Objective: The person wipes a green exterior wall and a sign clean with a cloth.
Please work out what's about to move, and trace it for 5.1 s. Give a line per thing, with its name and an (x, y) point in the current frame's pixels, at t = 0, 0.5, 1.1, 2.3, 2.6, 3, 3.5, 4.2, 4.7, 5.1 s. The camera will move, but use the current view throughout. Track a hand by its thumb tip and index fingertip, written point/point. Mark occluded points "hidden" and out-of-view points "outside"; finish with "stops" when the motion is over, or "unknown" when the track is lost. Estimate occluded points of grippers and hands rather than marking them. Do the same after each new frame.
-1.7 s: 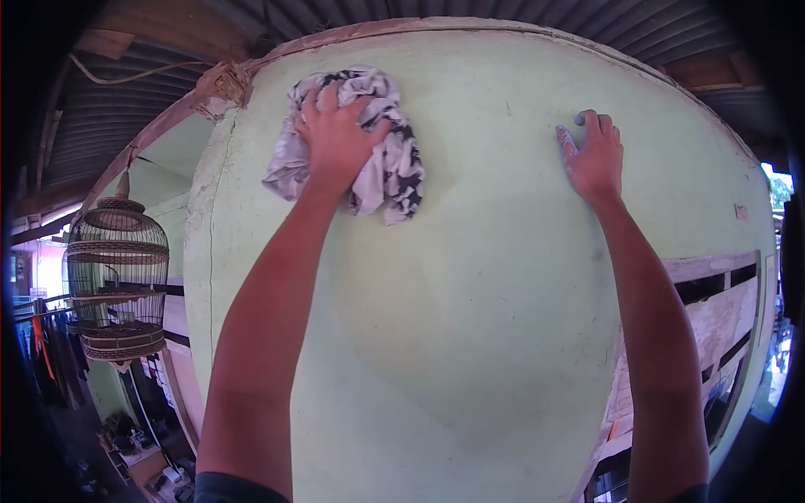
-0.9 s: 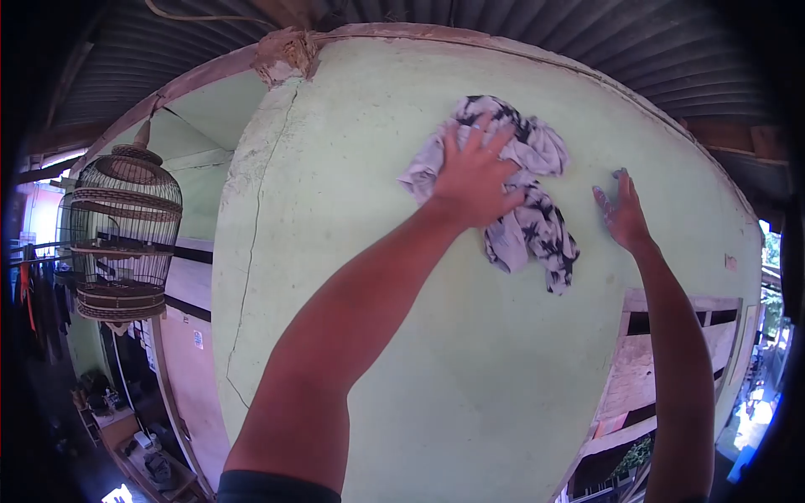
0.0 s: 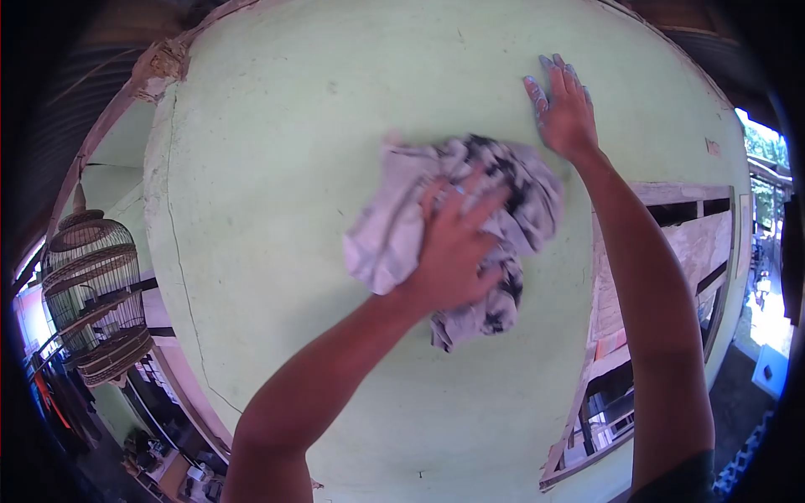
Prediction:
white cloth with black pattern: (453, 233) (439, 356) (423, 312) (357, 449) (302, 418) outside (300, 447) hidden hidden hidden
left hand: (490, 273)/(485, 253) (446, 393)/(463, 339) (483, 323)/(469, 302) (384, 440)/(374, 411) (342, 411)/(318, 394) (405, 489)/(391, 484) (313, 429)/(295, 415) unknown
right hand: (530, 84)/(548, 59) (546, 123)/(546, 86) (559, 245)/(546, 203) (380, 447)/(367, 418) (387, 423)/(386, 401) (388, 420)/(383, 407) (399, 435)/(391, 427) (404, 445)/(400, 431) (434, 472)/(425, 464) (441, 477)/(432, 470)

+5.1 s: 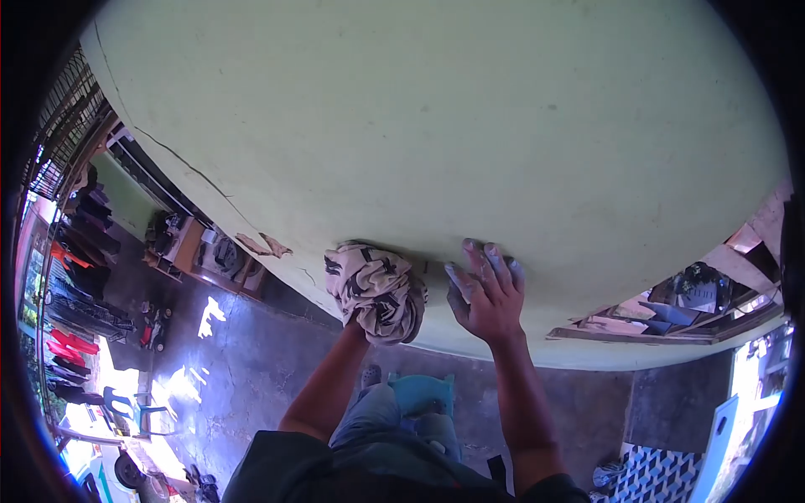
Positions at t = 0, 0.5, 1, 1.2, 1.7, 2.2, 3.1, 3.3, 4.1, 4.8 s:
white cloth with black pattern: hidden hidden hidden hidden (478, 302) (457, 329) (339, 306) (328, 302) (302, 296) (321, 303)
right hand: (453, 283)/(444, 268) (502, 305)/(500, 299) (516, 316)/(517, 312) (518, 325)/(521, 315) (511, 329)/(521, 321) (454, 350)/(489, 333) (387, 299)/(413, 312) (374, 293)/(395, 306) (304, 280)/(316, 275) (338, 303)/(347, 297)

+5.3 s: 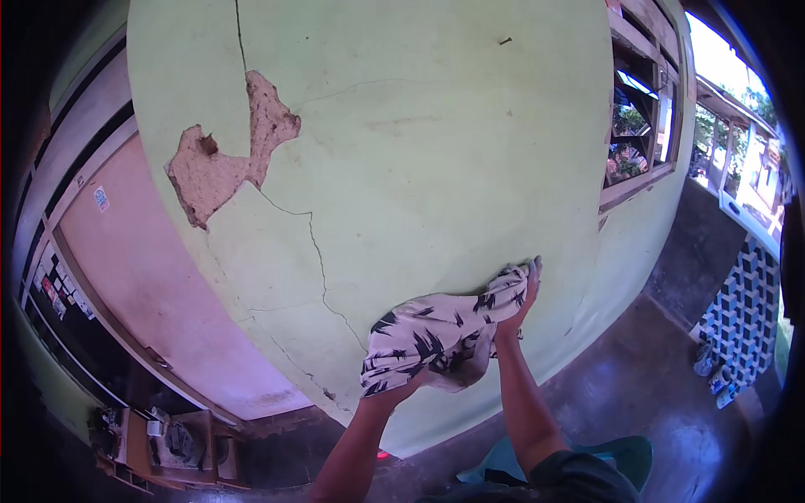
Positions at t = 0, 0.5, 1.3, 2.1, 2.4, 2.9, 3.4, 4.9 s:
white cloth with black pattern: (440, 333) (421, 373) (423, 453) (604, 476) (654, 461) (656, 406) (661, 344) (645, 228)
left hand: (428, 361)/(427, 342) (430, 413)/(424, 397) (414, 465)/(421, 447) (598, 493)/(600, 480) (652, 475)/(650, 455) (659, 427)/(658, 418) (668, 365)/(656, 354) (662, 234)/(657, 214)
right hand: (507, 280)/(529, 261) (403, 371)/(411, 332) (448, 439)/(431, 439) (614, 473)/(619, 452) (678, 456)/(664, 447) (678, 400)/(672, 389) (668, 327)/(663, 322) (646, 216)/(652, 213)

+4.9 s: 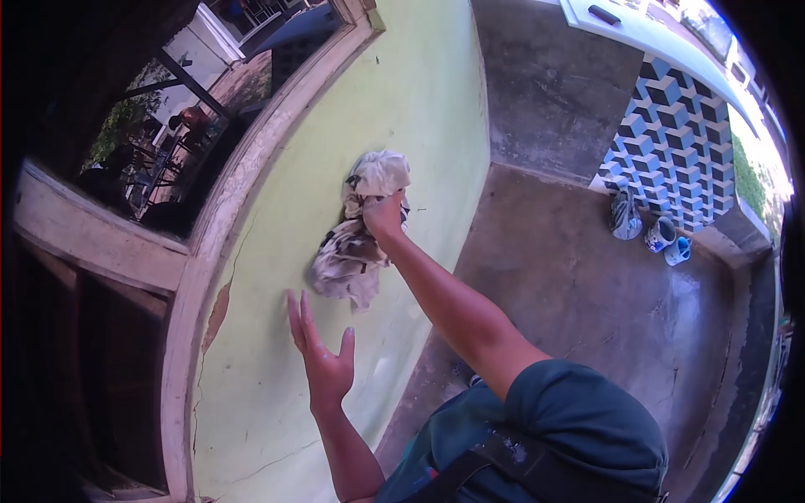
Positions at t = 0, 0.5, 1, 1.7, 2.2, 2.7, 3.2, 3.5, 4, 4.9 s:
white cloth with black pattern: (362, 229) (390, 179) (407, 166) (423, 146) (431, 129) (417, 59) (440, 79) (470, 111) (461, 15) (470, 27)
left hand: (349, 333)/(308, 294) (334, 232)/(319, 195) (359, 144)/(357, 127) (360, 130)/(360, 124) (367, 126)/(363, 118) (387, 101)/(383, 102) (429, 76)/(427, 66) (415, 51)/(416, 35) (410, 15)/(412, 1) (447, 27)/(441, 12)
right hand: (350, 200)/(369, 169) (349, 208)/(364, 157) (373, 182)/(373, 165) (400, 156)/(395, 146) (414, 120)/(432, 114) (384, 71)/(403, 45) (416, 74)/(425, 68) (451, 99)/(461, 99) (433, 14)/(437, 0) (464, 19)/(454, 10)

